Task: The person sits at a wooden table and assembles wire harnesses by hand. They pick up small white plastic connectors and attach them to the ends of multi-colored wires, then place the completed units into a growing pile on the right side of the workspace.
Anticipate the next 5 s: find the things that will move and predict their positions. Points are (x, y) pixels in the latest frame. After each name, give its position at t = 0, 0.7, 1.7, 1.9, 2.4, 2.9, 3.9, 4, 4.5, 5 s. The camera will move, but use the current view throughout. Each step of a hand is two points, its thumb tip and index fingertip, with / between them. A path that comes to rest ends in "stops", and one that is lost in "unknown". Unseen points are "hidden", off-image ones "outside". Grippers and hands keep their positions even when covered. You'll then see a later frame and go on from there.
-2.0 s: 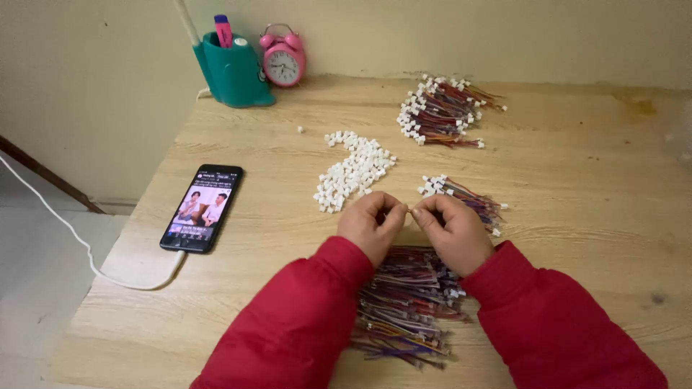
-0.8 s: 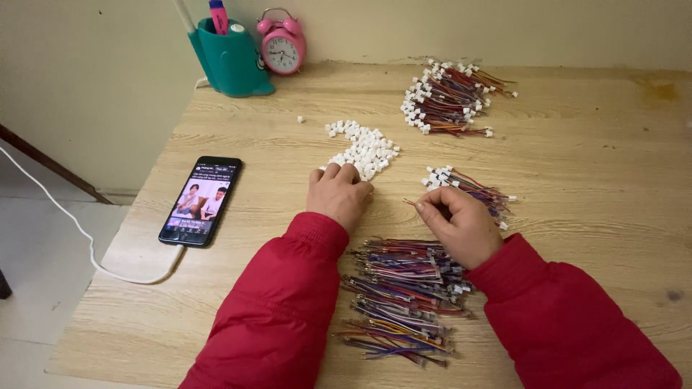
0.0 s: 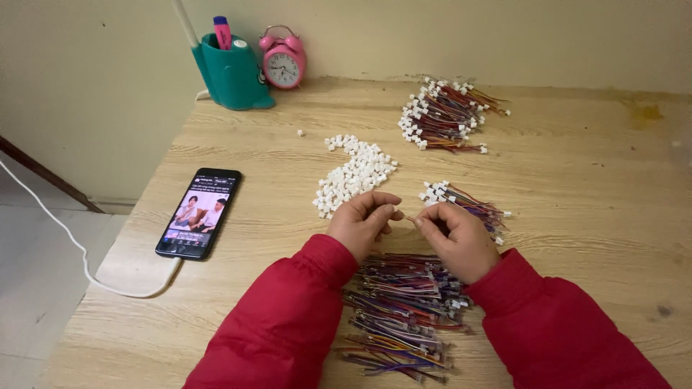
small white plastic connector: (394, 209) (398, 216) (400, 217) (401, 217) (401, 220) (403, 223) hidden hidden (422, 232) (422, 232)
left hand: (390, 209)/(398, 201) (393, 211)/(399, 209) (396, 214)/(400, 211) (396, 216)/(400, 212) (398, 218)/(399, 214) (400, 219)/(401, 214) (390, 214)/(393, 202) stops
right hand: (419, 222)/(419, 224) (421, 223)/(421, 225) (420, 224)/(421, 225) (420, 224)/(420, 225) (417, 226)/(421, 227) (416, 227)/(415, 226) (437, 225)/(434, 217) (433, 244)/(433, 231) (425, 253)/(433, 250) (425, 255)/(435, 251)

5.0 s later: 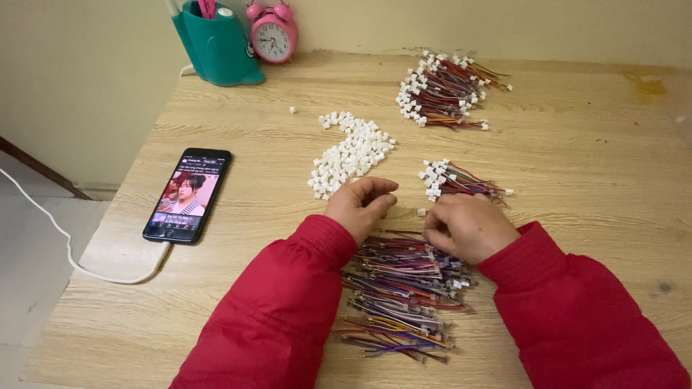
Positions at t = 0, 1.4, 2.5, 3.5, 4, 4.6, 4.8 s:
small bunch of wires with white connectors: (465, 184) (459, 165) (463, 137) stops
dark wire lead: (404, 232) (421, 216) (420, 189) (419, 189) (418, 190) (413, 189) (411, 190)
left hand: (393, 198)/(395, 185) (391, 208)/(395, 198) (336, 159)/(338, 147) (379, 194)/(378, 182) (387, 190)/(385, 184) (379, 178)/(384, 175) (381, 180)/(387, 176)
right hand: (425, 236)/(435, 232) (460, 191)/(443, 190) (418, 195)/(415, 191) stops

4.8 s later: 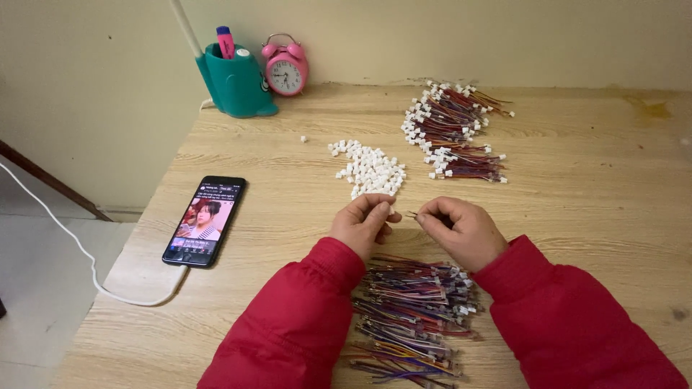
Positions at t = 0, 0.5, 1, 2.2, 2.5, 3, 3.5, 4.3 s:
small white plastic connector: (391, 209) (394, 212) (396, 215) (399, 216) (399, 216) (399, 217) (400, 217) (409, 213)

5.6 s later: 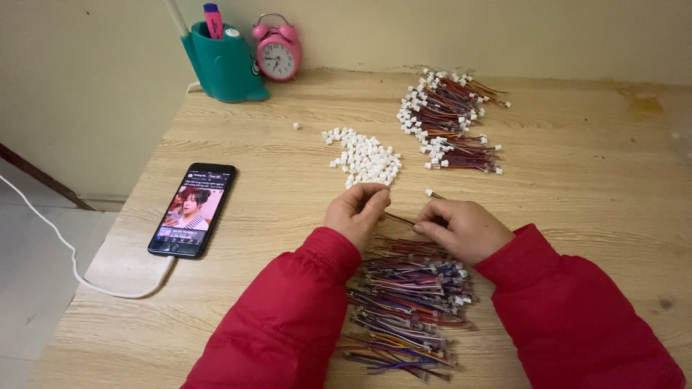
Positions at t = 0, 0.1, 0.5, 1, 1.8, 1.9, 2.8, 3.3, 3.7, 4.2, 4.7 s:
left hand: (386, 193)/(387, 189) (390, 194)/(389, 196) (393, 207)/(392, 203) (401, 214)/(400, 210) (397, 211)/(396, 208) (396, 211)/(397, 211) (400, 212)/(400, 208) (400, 211)/(397, 209) (395, 209)/(396, 209) (397, 209)/(397, 209) (395, 206)/(397, 203)
right hand: (417, 227)/(418, 228) (420, 225)/(421, 226) (425, 219)/(425, 220) (415, 217)/(412, 215) (414, 215)/(414, 217) (414, 215)/(414, 216) (417, 212)/(414, 213) (417, 212)/(413, 212) (416, 211)/(413, 211) (415, 211)/(413, 215) (419, 213)/(418, 217)

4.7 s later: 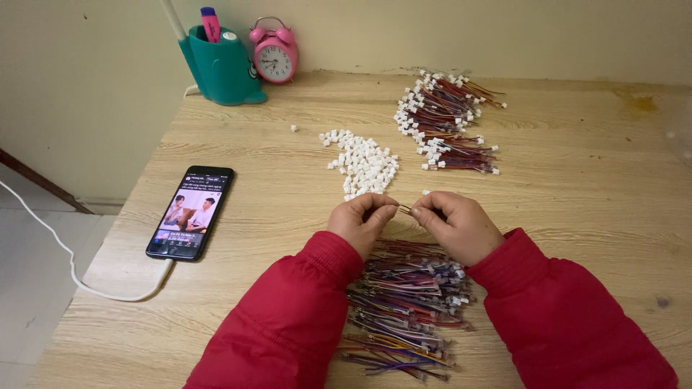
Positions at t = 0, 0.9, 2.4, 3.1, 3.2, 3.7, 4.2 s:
left hand: (392, 207)/(394, 204) (392, 207)/(394, 210) (395, 211)/(396, 207) (387, 201)/(390, 201) (360, 184)/(364, 180) (373, 207)/(374, 197) (364, 207)/(371, 205)

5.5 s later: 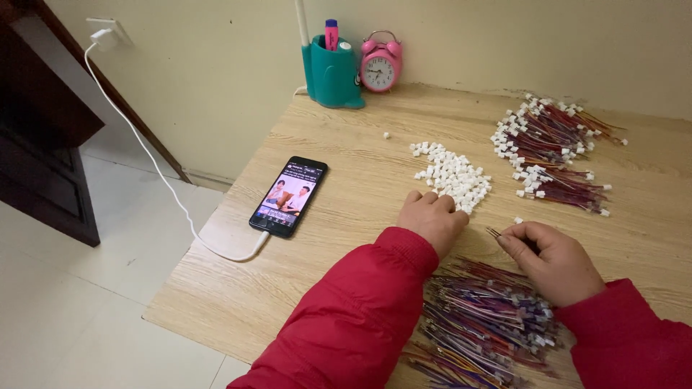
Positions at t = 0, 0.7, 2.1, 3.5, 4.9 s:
reddish-brown wire lead: (495, 233) (495, 233) (497, 236) (494, 244) (494, 247)
small white plastic connector: hidden hidden (473, 225) (477, 238) (480, 242)
left hand: (446, 226)/(456, 222) (449, 223)/(453, 222) (475, 229)/(476, 211) (478, 241)/(484, 222) (479, 244)/(486, 227)
right hand: (502, 240)/(501, 245) (502, 240)/(501, 244) (505, 240)/(501, 242) (499, 250)/(504, 256) (502, 253)/(502, 259)

